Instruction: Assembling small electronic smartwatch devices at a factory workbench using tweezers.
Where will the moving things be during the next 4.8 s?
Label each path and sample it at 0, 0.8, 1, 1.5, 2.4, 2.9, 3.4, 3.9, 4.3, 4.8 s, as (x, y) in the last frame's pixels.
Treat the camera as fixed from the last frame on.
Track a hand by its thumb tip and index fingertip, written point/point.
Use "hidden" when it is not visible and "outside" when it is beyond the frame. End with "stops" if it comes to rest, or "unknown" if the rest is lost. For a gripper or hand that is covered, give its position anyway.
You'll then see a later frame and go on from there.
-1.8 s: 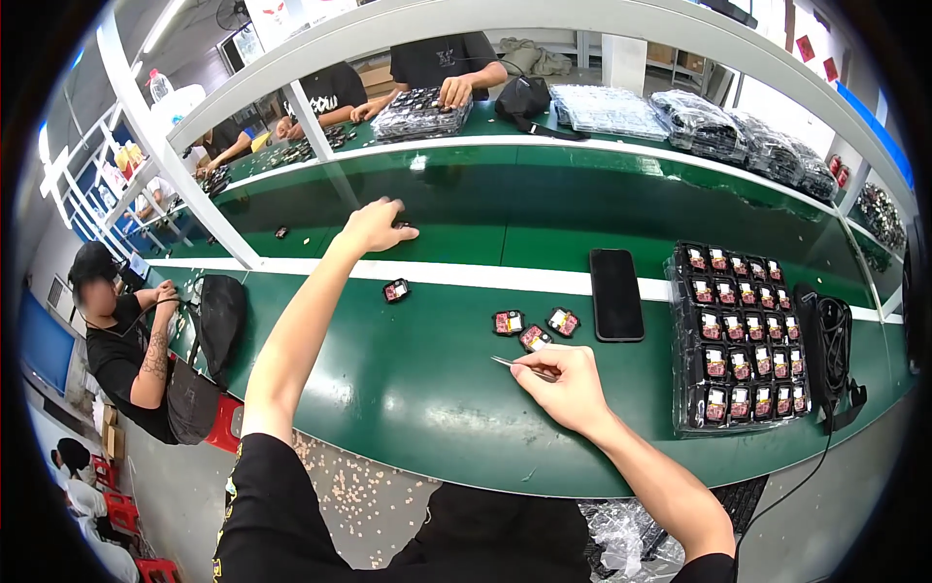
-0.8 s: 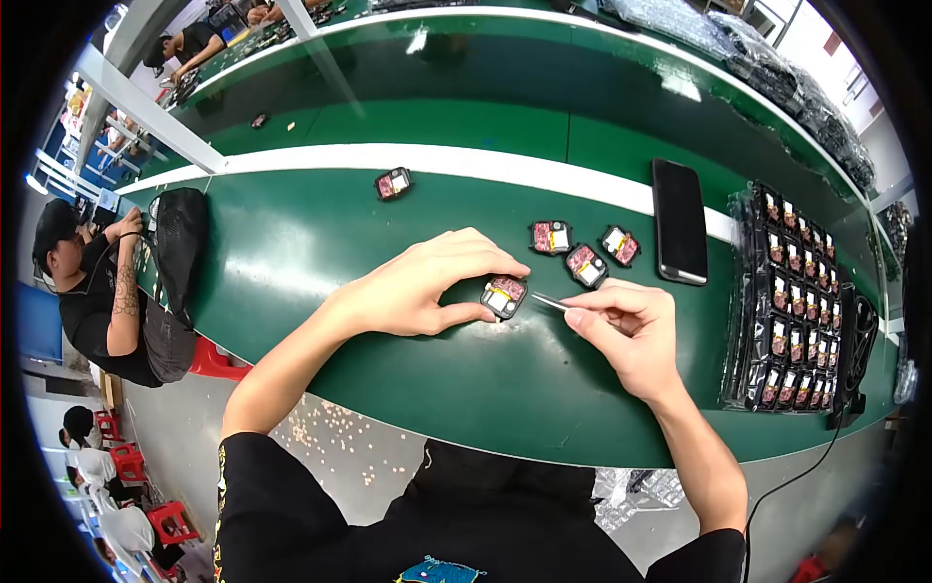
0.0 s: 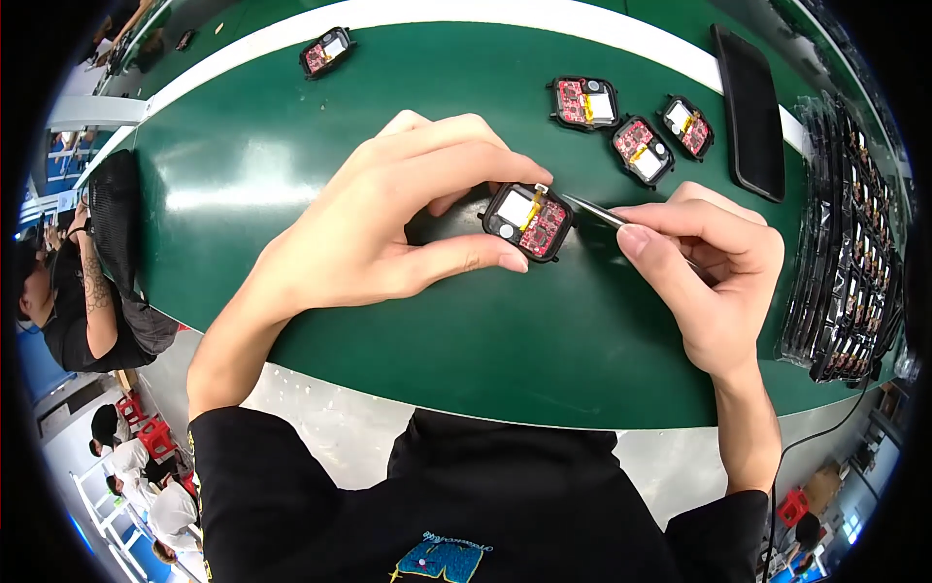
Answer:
metal tweezers: (623, 224) (602, 238) (603, 234) (603, 234) (600, 240) (576, 220) (599, 239) (595, 243) stops
open black smartwatch case with red board: (527, 222) (516, 224) (516, 220) (516, 211) (512, 217) (514, 216) (503, 226) (502, 233) stops
left hand: (495, 271)/(528, 183) (495, 283)/(519, 180) (494, 278)/(517, 176) (488, 262)/(511, 173) (492, 274)/(506, 168) (489, 276)/(503, 173) (483, 298)/(498, 178) (470, 301)/(491, 190) (475, 292)/(493, 190) (478, 298)/(496, 195)
right hand: (623, 235)/(621, 217) (598, 233)/(591, 217) (597, 233)/(590, 214) (600, 232)/(591, 202) (601, 242)/(596, 214) (594, 233)/(589, 211) (601, 243)/(589, 222) (594, 247)/(583, 225) (591, 250)/(578, 227) (593, 254)/(578, 237)

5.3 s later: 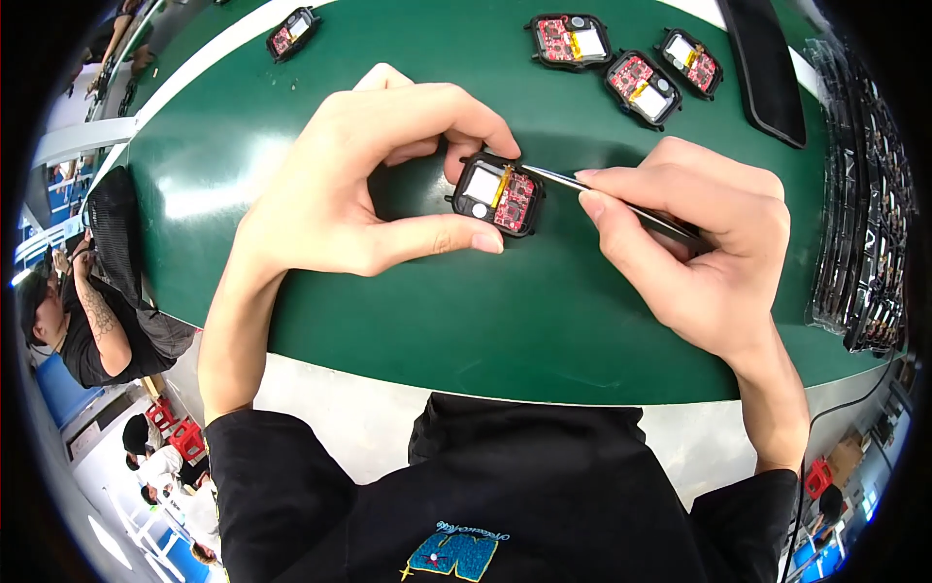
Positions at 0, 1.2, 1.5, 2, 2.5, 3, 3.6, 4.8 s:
metal tweezers: (612, 201) (635, 176) (630, 185) (607, 200) (600, 200) (578, 186) (594, 204) (568, 202)
open black smartwatch case with red board: (497, 194) (481, 56) stops
open black smartwatch case with red board: (291, 32) (356, 81) (353, 76) (491, 205) (496, 198) (501, 196) (485, 208) (493, 208)
left hand: (476, 250)/(495, 150) (365, 122)/(372, 29) (355, 119)/(353, 50) (468, 258)/(494, 159) (473, 254)/(491, 147) (463, 243)/(486, 149) (460, 266)/(486, 156) (465, 254)/(489, 162)
right hand: (607, 199)/(590, 176) (623, 175)/(616, 148) (621, 186)/(615, 159) (614, 208)/(596, 189) (598, 205)/(586, 184) (599, 202)/(582, 169) (593, 211)/(578, 190) (595, 212)/(575, 196)

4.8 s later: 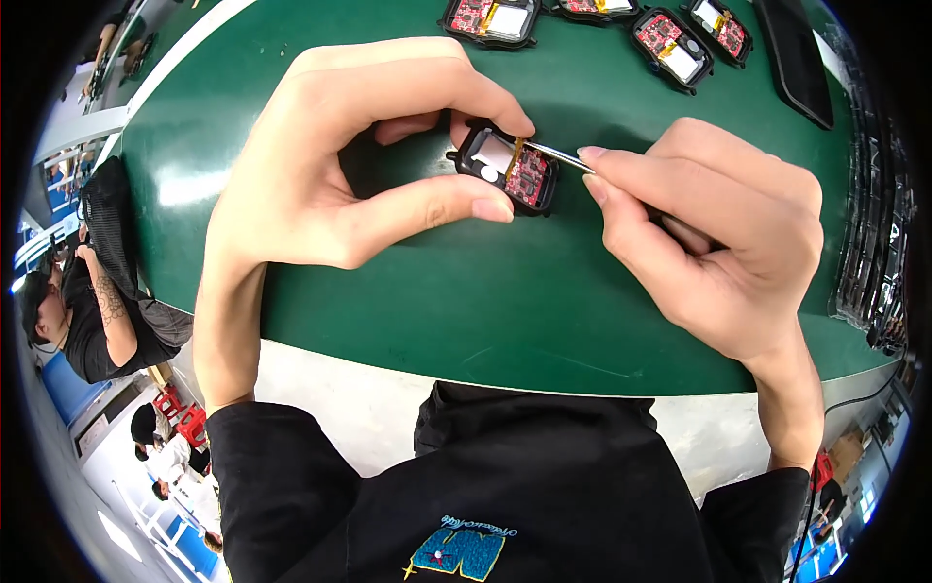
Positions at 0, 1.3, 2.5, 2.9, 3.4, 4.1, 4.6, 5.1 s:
metal tweezers: (590, 168) (643, 164) (630, 219) (644, 183) (605, 178) (619, 178) (612, 178) (611, 177)
open black smartwatch case with red board: (507, 168) (540, 61) stops
open black smartwatch case with red board: hidden outside (494, 173) (499, 170) (497, 177) (502, 165) (496, 169) (493, 177)
left hand: (474, 225)/(499, 123) outside (470, 223)/(491, 119) (482, 228)/(503, 122) (472, 246)/(491, 125) (475, 229)/(483, 113) (468, 237)/(479, 113) (464, 252)/(486, 123)
right hand: (619, 180)/(598, 160) (623, 163)/(617, 132) (622, 227)/(604, 203) (637, 188)/(625, 165) (608, 183)/(591, 159) (616, 175)/(599, 146) (605, 175)/(585, 151) (608, 186)/(591, 165)

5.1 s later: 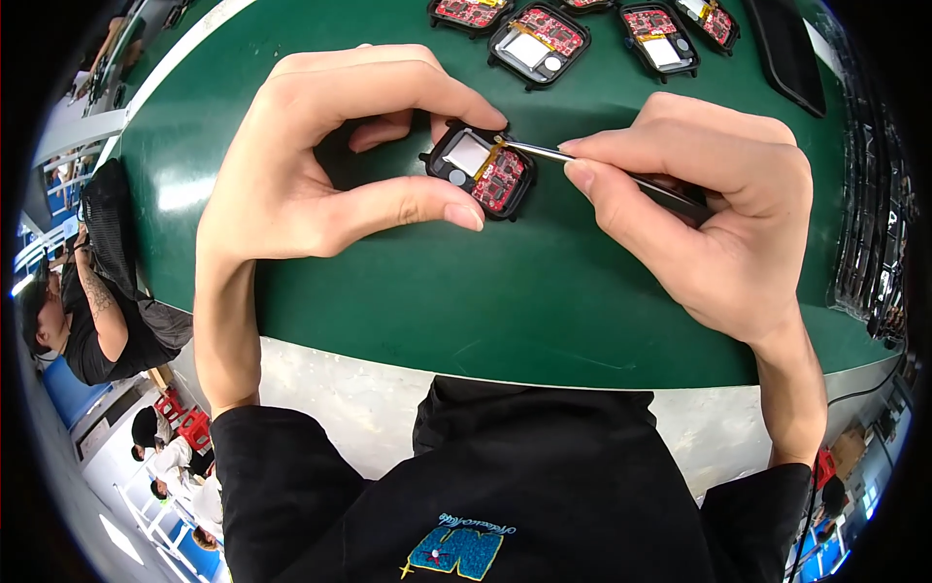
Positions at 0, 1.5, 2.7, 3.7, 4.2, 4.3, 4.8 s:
metal tweezers: (600, 166) (620, 175) (613, 132) (619, 144) (615, 180) (608, 181) (593, 235)
open black smartwatch case with red board: (482, 169) (484, 175) (521, 28) stops
open black smartwatch case with red board: hidden hidden outside (397, 95) (450, 169) (455, 176) (485, 243)
open black smartwatch case with red board: hidden hidden outside (264, 43) stops
left hand: (454, 244)/(475, 116) (465, 238)/(487, 130) outside (398, 138)/(401, 42) (445, 214)/(416, 135) (450, 222)/(427, 140) (478, 291)/(474, 198)
right hand: (597, 175)/(580, 154) (614, 175)/(599, 152) (600, 137)/(589, 108) (607, 142)/(600, 112) (602, 182)/(587, 148) (602, 183)/(586, 149) (598, 234)/(599, 235)

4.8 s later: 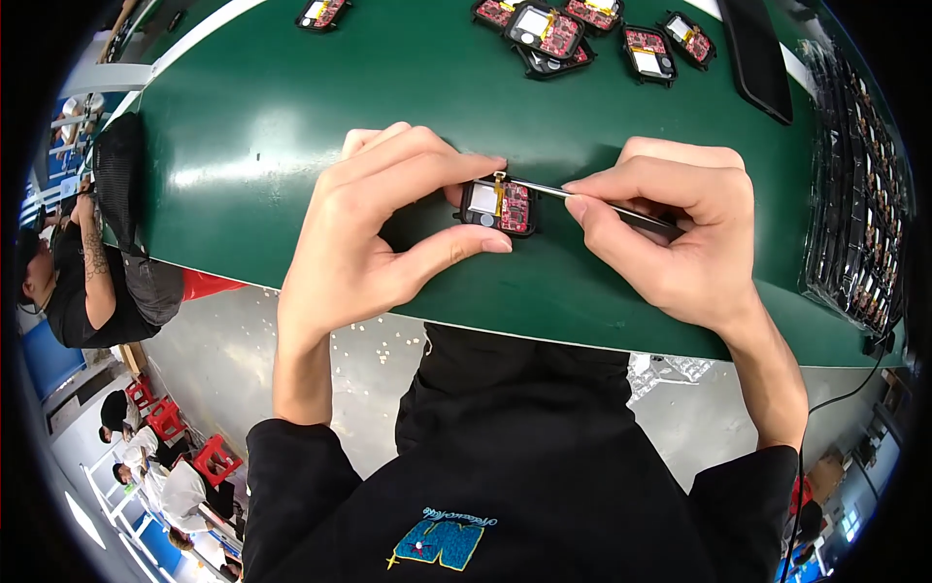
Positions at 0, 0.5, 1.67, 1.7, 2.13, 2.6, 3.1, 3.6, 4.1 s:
metal tweezers: (590, 203) (584, 202) (578, 200) (578, 200) (579, 203) (587, 209) (599, 197) (595, 247) (598, 187)
open black smartwatch case with red board: (497, 206) (498, 207) (488, 212) (487, 212) (487, 214) (491, 220) (489, 213) (543, 153) (543, 153)
open black smartwatch case with red board: (322, 13) (322, 13) (322, 13) (322, 13) (322, 13) (322, 13) (322, 13) (322, 13) (342, 55)
left hand: (485, 251)/(492, 166) (482, 252)/(489, 164) (468, 271)/(474, 171) (468, 272)/(474, 172) (471, 272)/(474, 171) (473, 267)/(483, 183) (472, 261)/(480, 172) (474, 161)/(525, 73) (371, 72)/(347, 24)
right hand: (594, 202)/(595, 202) (581, 200)/(568, 191) (577, 206)/(560, 190) (576, 206)/(559, 191) (579, 208)/(560, 196) (585, 213)/(566, 201) (595, 199)/(582, 184) (590, 261)/(575, 243) (593, 184)/(587, 170)

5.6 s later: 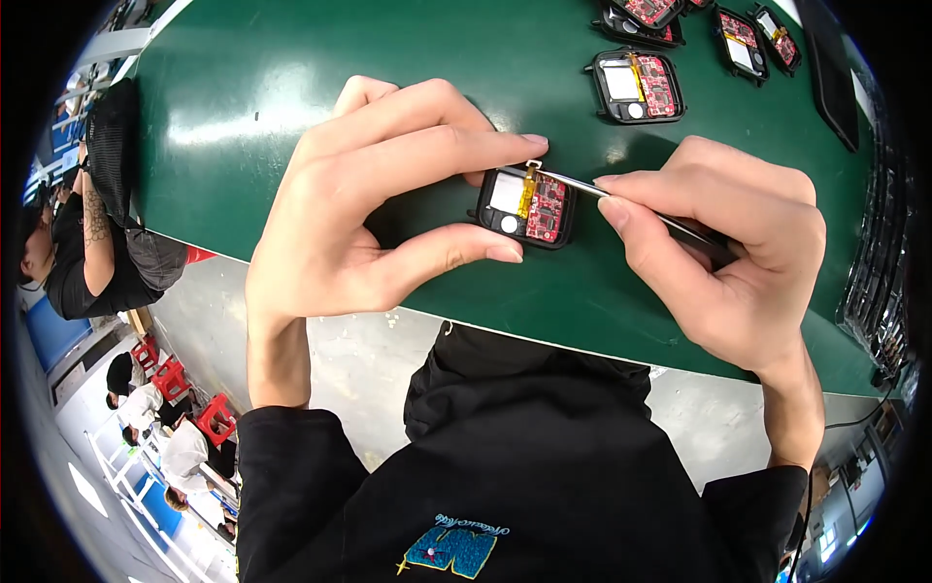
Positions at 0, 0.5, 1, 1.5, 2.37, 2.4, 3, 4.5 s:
metal tweezers: (629, 204) (639, 199) (606, 190) (629, 207) (628, 219) (629, 220) (671, 191) hidden
open black smartwatch case with red board: (526, 206) (520, 189) (516, 186) (507, 201) (497, 209) (496, 208) (496, 197) (361, 23)
clear plastic tray: (691, 378) (691, 378) (691, 378) (691, 378) (691, 378) (691, 378) (691, 378) (686, 328)
left hand: (492, 276)/(511, 146) (491, 258)/(507, 131) (493, 259)/(502, 138) (490, 279)/(495, 148) (489, 275)/(503, 169) (487, 273)/(502, 170) (481, 254)/(510, 160) outside
right hand: (630, 208)/(613, 189) (634, 199)/(623, 172) (619, 198)/(606, 174) (626, 212)/(609, 194) (622, 217)/(605, 204) (623, 218)/(606, 204) (661, 195)/(652, 172) (662, 331)/(656, 349)

